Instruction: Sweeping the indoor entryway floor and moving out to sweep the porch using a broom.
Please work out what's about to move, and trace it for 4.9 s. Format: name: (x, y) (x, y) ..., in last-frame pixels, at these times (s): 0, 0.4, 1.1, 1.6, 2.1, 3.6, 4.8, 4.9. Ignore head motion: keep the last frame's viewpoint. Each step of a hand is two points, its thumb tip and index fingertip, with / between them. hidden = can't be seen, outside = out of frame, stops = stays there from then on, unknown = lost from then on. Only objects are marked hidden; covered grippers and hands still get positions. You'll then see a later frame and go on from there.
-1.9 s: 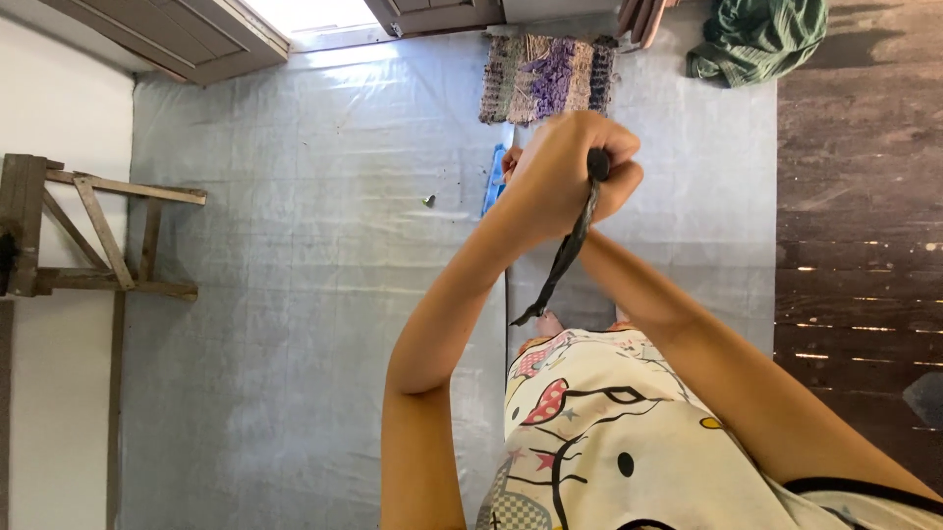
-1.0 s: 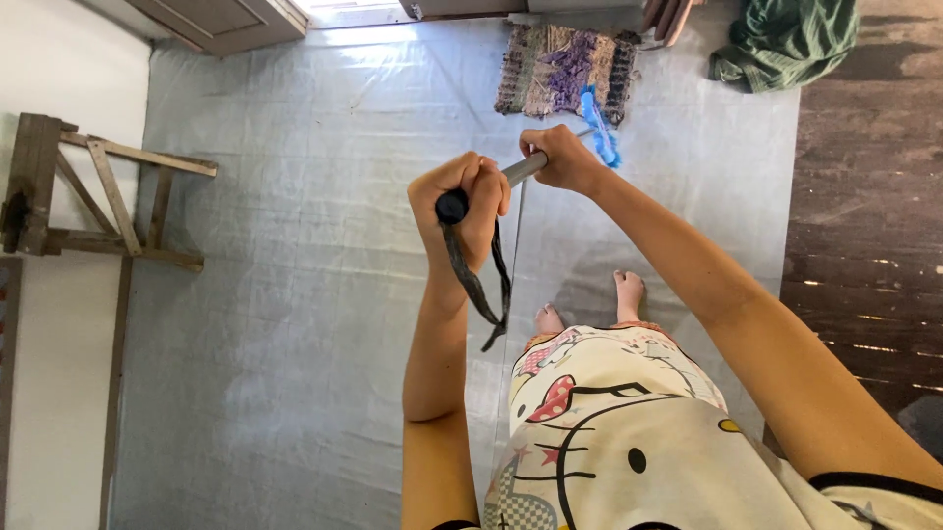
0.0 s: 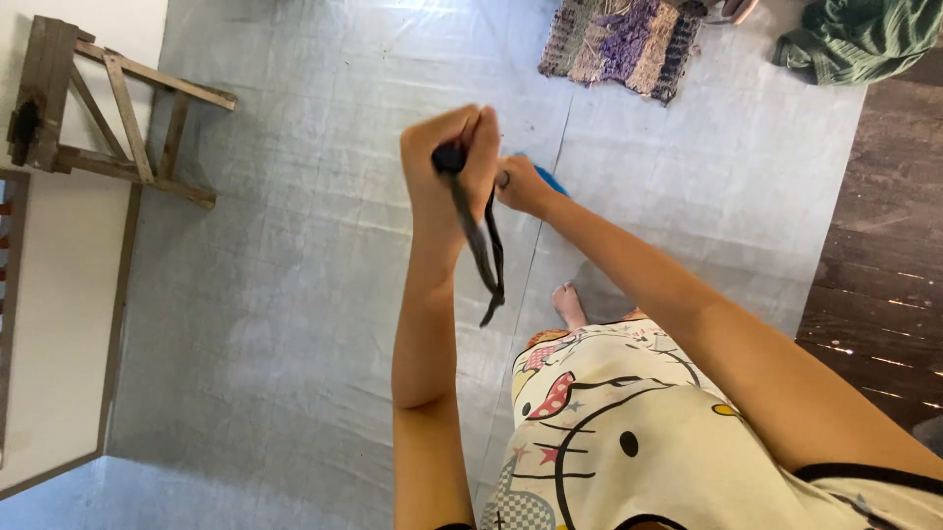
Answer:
blue broom with gray handle: (504, 177) (528, 147) (642, 147) (645, 113) (575, 59) (570, 0) (350, 148) (352, 155)
left hand: (490, 108)/(463, 157) (583, 158)/(537, 162) (589, 134)/(538, 165) (641, 46)/(597, 77) outside/(571, 16) outside outside/(204, 21) (212, 10)/(238, 38)
right hand: (494, 183)/(483, 175) (538, 148)/(517, 157) (611, 143)/(620, 150) (628, 138)/(620, 133) (528, 102)/(527, 99) (527, 43)/(540, 52) (384, 166)/(380, 167) (389, 173)/(386, 175)

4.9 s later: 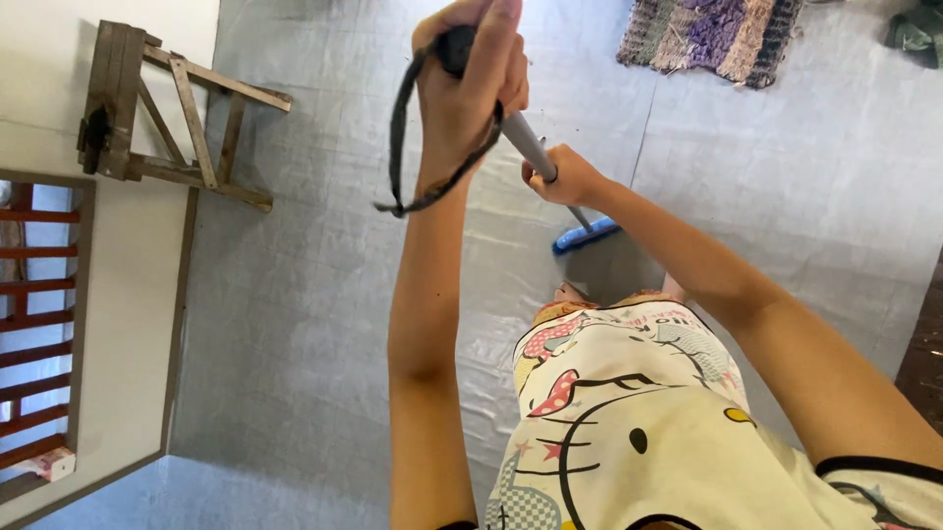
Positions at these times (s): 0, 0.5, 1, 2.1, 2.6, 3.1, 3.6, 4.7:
blue broom with gray handle: (545, 169) (530, 145) (498, 147) (458, 142) (306, 130) (300, 132) (348, 85) (202, 66)
left hand: (515, 12)/(530, 45) (565, 147)/(549, 174) (523, 214)/(512, 217) (489, 222)/(470, 230) (168, 75)/(154, 111) (197, 52)/(178, 91) (324, 108)/(304, 122) outside
right hand: (536, 182)/(531, 184) (522, 161)/(519, 159) (490, 140)/(497, 139) (453, 146)/(470, 143) (342, 159)/(354, 154) (329, 154)/(344, 153) (370, 96)/(381, 97) (260, 89)/(261, 87)

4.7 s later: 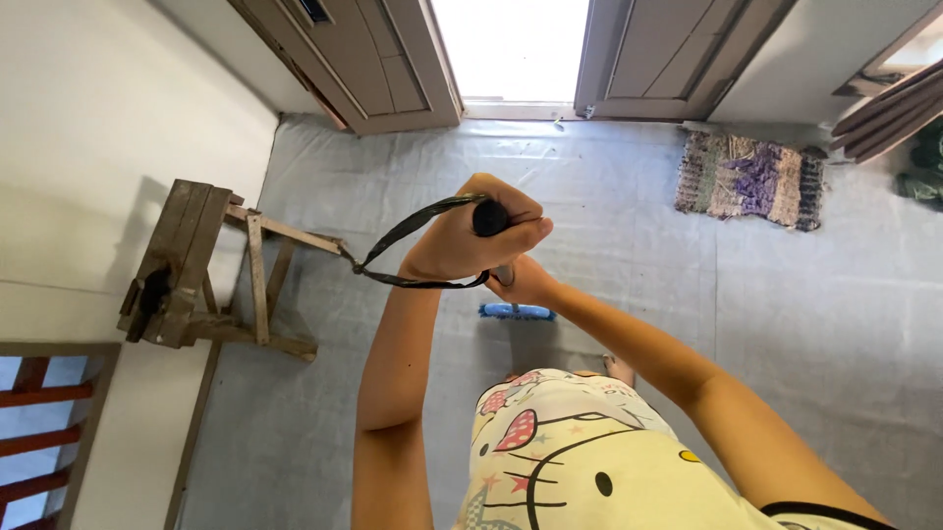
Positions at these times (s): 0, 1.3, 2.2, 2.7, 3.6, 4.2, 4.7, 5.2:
blue broom with gray handle: (505, 275) (424, 263) (414, 251) (414, 162) (295, 153) (372, 121) (289, 67) (196, 65)
left hand: (546, 226)/(492, 237) (423, 241)/(418, 240) (400, 270)/(382, 282) (393, 203)/(376, 201) (280, 81)/(245, 84) (315, 140)/(301, 146) (189, 30)/(181, 42) outside
right hand: (485, 276)/(486, 274) (422, 262)/(441, 266) (426, 258)/(427, 257) (418, 171)/(432, 173) (307, 184)/(309, 181) (393, 141)/(402, 141) (334, 95)/(330, 89) (234, 95)/(236, 88)

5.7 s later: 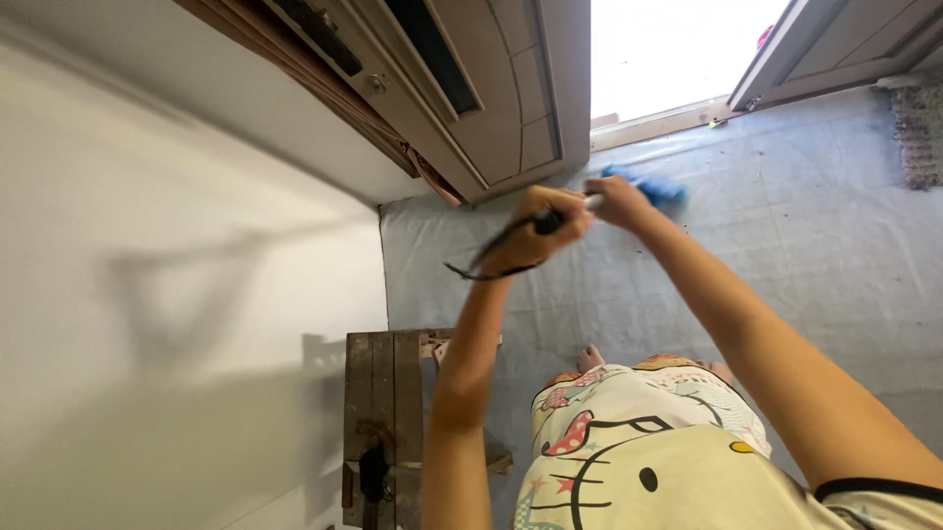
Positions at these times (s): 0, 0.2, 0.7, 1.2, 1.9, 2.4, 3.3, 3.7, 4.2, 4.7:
blue broom with gray handle: (595, 200) (619, 194) (527, 210) (509, 214) (568, 107) (584, 86) (676, 36) (799, 65) (811, 91) outside
left hand: (586, 224)/(556, 232) (589, 244)/(567, 251) (506, 179)/(461, 200) (572, 184)/(529, 171) (593, 55)/(554, 65) (598, 32)/(560, 40) outside/(621, 26) outside outside outside
right hand: (583, 203)/(585, 193) (604, 187)/(624, 190) (527, 217)/(514, 203) (479, 217)/(476, 211) (546, 117)/(540, 113) (567, 111)/(565, 112) (633, 72)/(646, 68) (738, 104)/(738, 97) (780, 135)/(777, 125) (692, 44)/(688, 32)

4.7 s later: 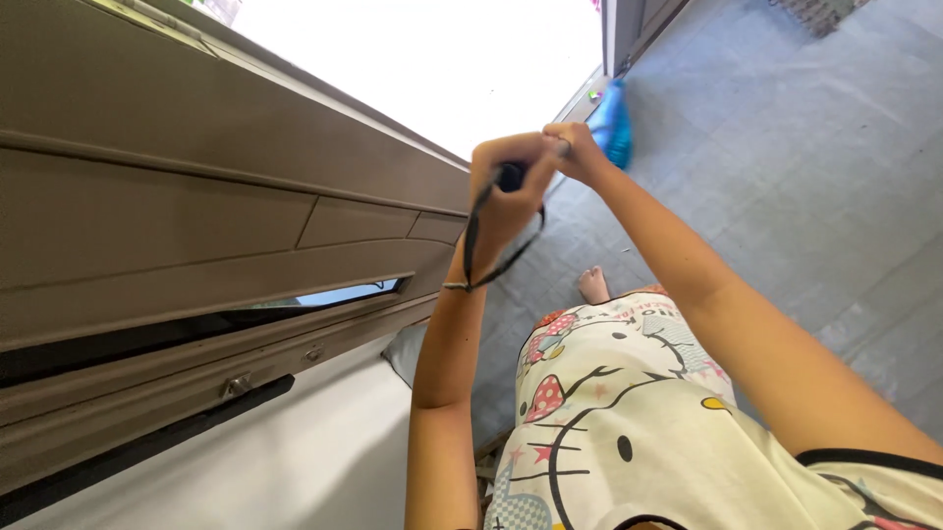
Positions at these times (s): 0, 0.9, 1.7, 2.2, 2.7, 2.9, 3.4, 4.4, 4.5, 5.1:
blue broom with gray handle: (561, 149) (756, 95) outside outside (746, 61) (687, 78) (759, 27) (699, 91) (678, 98) (644, 84)
left hand: (553, 148)/(540, 174) outside/(673, 75) outside outside outside/(778, 29) (816, 31)/(810, 39) outside (689, 77)/(707, 115) (698, 66)/(706, 109) (801, 86)/(759, 122)
right hand: (553, 152)/(542, 147) (702, 126)/(701, 131) (925, 75)/(931, 65) (853, 71)/(866, 46) (677, 109)/(681, 95) (620, 118)/(624, 112) (637, 100)/(654, 102) (660, 125)/(662, 127) (641, 130)/(640, 133) (592, 109)/(602, 110)

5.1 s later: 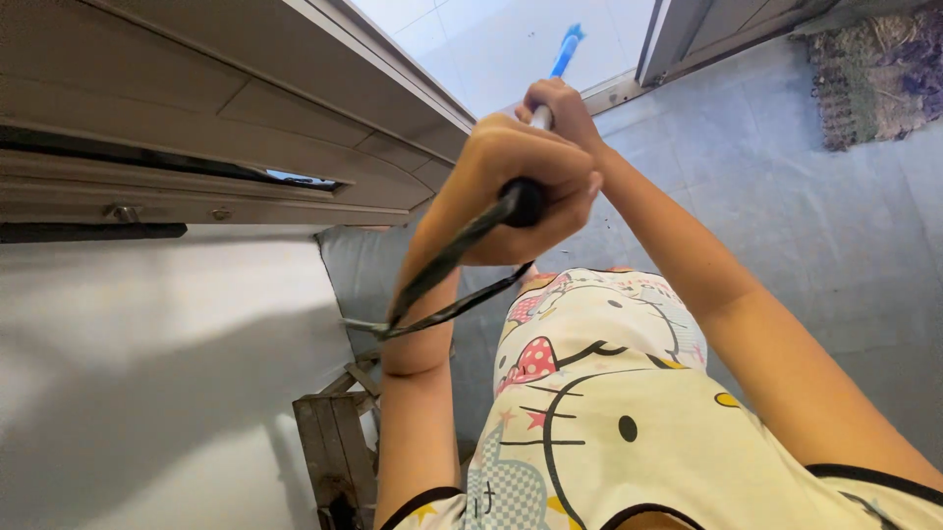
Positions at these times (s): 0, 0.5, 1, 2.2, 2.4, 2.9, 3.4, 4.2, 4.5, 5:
blue broom with gray handle: (541, 118) (487, 180) (490, 152) (500, 135) (494, 147) (489, 165) (450, 162) (391, 211) (402, 237) (394, 250)
left hand: (581, 195)/(532, 207) (465, 157)/(435, 155) (484, 269)/(457, 258) (456, 205)/(402, 205) (428, 192)/(398, 213) (444, 238)/(417, 249) (459, 272)/(441, 270) (365, 249)/(348, 225) (420, 270)/(418, 239) (458, 157)/(444, 143)
right hand: (529, 110)/(536, 116) (491, 187)/(487, 174) (496, 125)/(497, 136) (512, 135)/(513, 126) (522, 144)/(513, 144) (513, 164)/(510, 160) (458, 156)/(453, 145) (441, 217)/(442, 213) (414, 254)/(410, 250) (396, 229)/(413, 235)

